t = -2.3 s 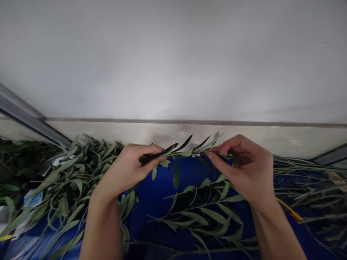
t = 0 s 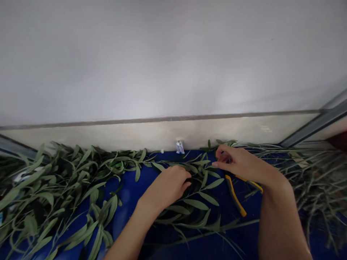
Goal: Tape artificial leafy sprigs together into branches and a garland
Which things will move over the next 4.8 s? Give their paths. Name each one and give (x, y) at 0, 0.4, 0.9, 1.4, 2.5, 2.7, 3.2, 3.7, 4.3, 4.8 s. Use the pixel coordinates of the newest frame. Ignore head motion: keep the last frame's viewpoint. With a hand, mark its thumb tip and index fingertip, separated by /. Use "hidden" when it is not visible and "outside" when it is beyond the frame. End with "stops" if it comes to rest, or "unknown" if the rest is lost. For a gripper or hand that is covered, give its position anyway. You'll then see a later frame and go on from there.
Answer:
small glue tube: (179, 147) (179, 147) (179, 147) (179, 147) (189, 148) (191, 148) stops
artificial olive sprig: (192, 170) (184, 170) stops
artificial olive sprig: (198, 192) (202, 184) (195, 164) (158, 151) (153, 152) stops
left hand: (189, 182)/(190, 185) (186, 192)/(196, 185) (174, 168)/(190, 167) (153, 154)/(156, 156) (146, 155)/(152, 152) (145, 155)/(150, 152) (146, 155)/(151, 152) stops
right hand: (214, 164)/(218, 160) (217, 160)/(221, 158) (220, 146)/(218, 152) (199, 129)/(195, 135) (184, 152)/(181, 145) (184, 152)/(181, 145) (183, 152)/(181, 145) (186, 151)/(183, 145) (184, 152)/(182, 146) (187, 151)/(184, 144)

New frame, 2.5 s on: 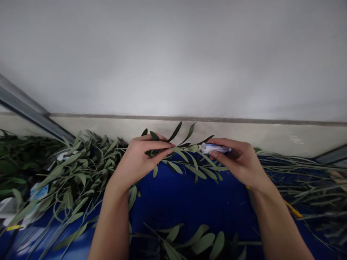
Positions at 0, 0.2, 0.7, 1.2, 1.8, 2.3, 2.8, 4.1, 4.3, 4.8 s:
small glue tube: (215, 149) (216, 149) (215, 148) (216, 148) (217, 149) (219, 149) (217, 148) (218, 135) (206, 144) (204, 147)
right hand: (211, 152)/(206, 145) (210, 152)/(206, 145) (209, 152)/(206, 144) (211, 151)/(207, 144) (210, 152)/(206, 146) (212, 151)/(209, 144) (211, 151)/(208, 145) (215, 138)/(220, 132) (206, 144)/(207, 141) (204, 149)/(207, 150)

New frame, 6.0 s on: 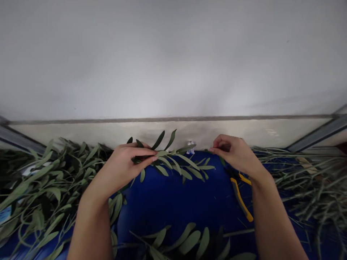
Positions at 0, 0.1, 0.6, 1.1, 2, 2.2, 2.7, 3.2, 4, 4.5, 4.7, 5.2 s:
artificial olive sprig: (164, 154) (164, 154) (142, 154) (107, 162) (103, 159) (100, 159) (58, 150) (87, 153) (154, 157) (166, 155) stops
small green leaf tip: hidden hidden hidden hidden hidden hidden hidden (150, 157) (202, 151) (198, 151) (202, 150) (196, 141)
left hand: (157, 157)/(161, 157) (158, 158)/(161, 157) (135, 158)/(139, 159) (107, 164)/(113, 163) (105, 163)/(111, 162) (104, 164)/(111, 162) (53, 162)/(58, 154) (87, 159)/(94, 154) (151, 159)/(158, 156) (160, 158)/(165, 155) stops
right hand: (209, 150)/(215, 151) (207, 152)/(213, 154) (196, 157)/(201, 158) (163, 174)/(159, 166) (146, 174)/(151, 169) (146, 171)/(148, 171) (125, 170)/(123, 171) (142, 162)/(142, 164) (206, 144)/(203, 141) (192, 154)/(193, 152) (191, 155)/(192, 152) (190, 151)/(192, 147)

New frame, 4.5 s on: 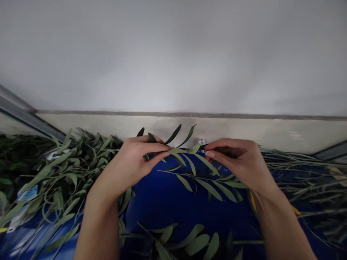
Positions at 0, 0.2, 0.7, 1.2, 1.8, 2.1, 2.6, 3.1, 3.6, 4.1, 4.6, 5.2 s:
artificial olive sprig: (178, 151) (178, 151) (178, 153) (177, 153) (177, 153) (178, 150) (184, 152) (201, 157) (215, 166) (183, 169) stops
small green leaf tip: (213, 149) (217, 149) (211, 138) (209, 140) (208, 140) (213, 139) (215, 141) hidden hidden hidden hidden hidden
left hand: (170, 153)/(175, 151) (169, 153)/(175, 150) (169, 154)/(176, 151) (169, 154)/(176, 153) (168, 155)/(176, 153) (168, 154)/(175, 153) (173, 157)/(180, 159) (192, 164)/(196, 159) (197, 178)/(211, 161) (142, 163)/(147, 155) (146, 160)/(145, 156) (140, 156)/(145, 149)
right hand: (206, 152)/(207, 150) (204, 153)/(205, 150) (204, 149)/(206, 144) (203, 150)/(204, 147) (202, 151)/(202, 147) (203, 148)/(206, 145) (207, 149)/(211, 148) (262, 125)/(267, 118) (244, 131)/(244, 128) (207, 147)/(204, 144) (184, 162)/(181, 161) (185, 162)/(181, 160)

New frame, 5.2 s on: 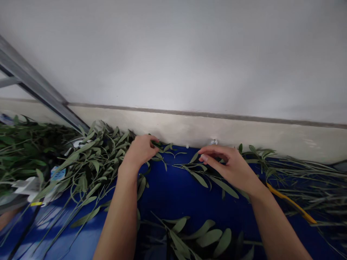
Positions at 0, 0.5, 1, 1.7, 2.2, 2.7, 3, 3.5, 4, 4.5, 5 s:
artificial olive sprig: (195, 237) (195, 237) (195, 237) (195, 237) (195, 237) (195, 237) (195, 237) (195, 237) (195, 237) (188, 202) (206, 194)
artificial olive sprig: hidden hidden hidden hidden hidden hidden hidden hidden hidden (212, 237) (238, 220)
small green leaf cluster: hidden (155, 144) (158, 146) (155, 132) (165, 132) hidden hidden hidden hidden hidden hidden
left hand: (155, 149)/(159, 144) (159, 149)/(162, 148) (168, 152)/(164, 153) (153, 137)/(155, 137) (163, 136)/(166, 139) (125, 162)/(127, 161) (131, 159)/(132, 160) (170, 154)/(173, 155) (198, 165)/(202, 169) (190, 153)/(188, 159) (192, 182)/(184, 183)
right hand: (202, 158)/(198, 155) (204, 155)/(199, 155) (206, 155)/(201, 153) (208, 153)/(203, 152) (176, 149)/(182, 142) (191, 155)/(193, 157) (213, 150)/(211, 152) (225, 149)/(223, 151) (218, 208)/(218, 203) (197, 196)/(194, 207) (207, 172)/(209, 184)

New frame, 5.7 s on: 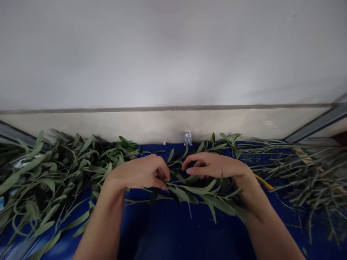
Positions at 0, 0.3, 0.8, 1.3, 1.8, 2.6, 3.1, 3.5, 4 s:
small glue tube: (188, 139) (188, 139) (188, 139) (188, 139) (189, 137) (203, 144) (200, 147) stops
artificial olive sprig: (192, 188) (189, 176) (182, 144) (178, 137) (156, 136) (168, 142) (170, 143) (171, 144) (172, 145)
artificial olive sprig: (220, 202) (200, 215) stops
left hand: (168, 189)/(165, 190) (166, 177)/(154, 183) (163, 162)/(148, 169) (166, 145)/(173, 138) (152, 143)/(156, 145) (156, 147)/(170, 148) (158, 147)/(174, 147) (156, 150)/(175, 149) (155, 150)/(174, 149)
right hand: (185, 174)/(183, 172) (206, 182)/(190, 163) (211, 146)/(208, 120) (198, 134)/(198, 131) (181, 138)/(190, 144) (196, 152)/(198, 149) (194, 155)/(195, 154) stops

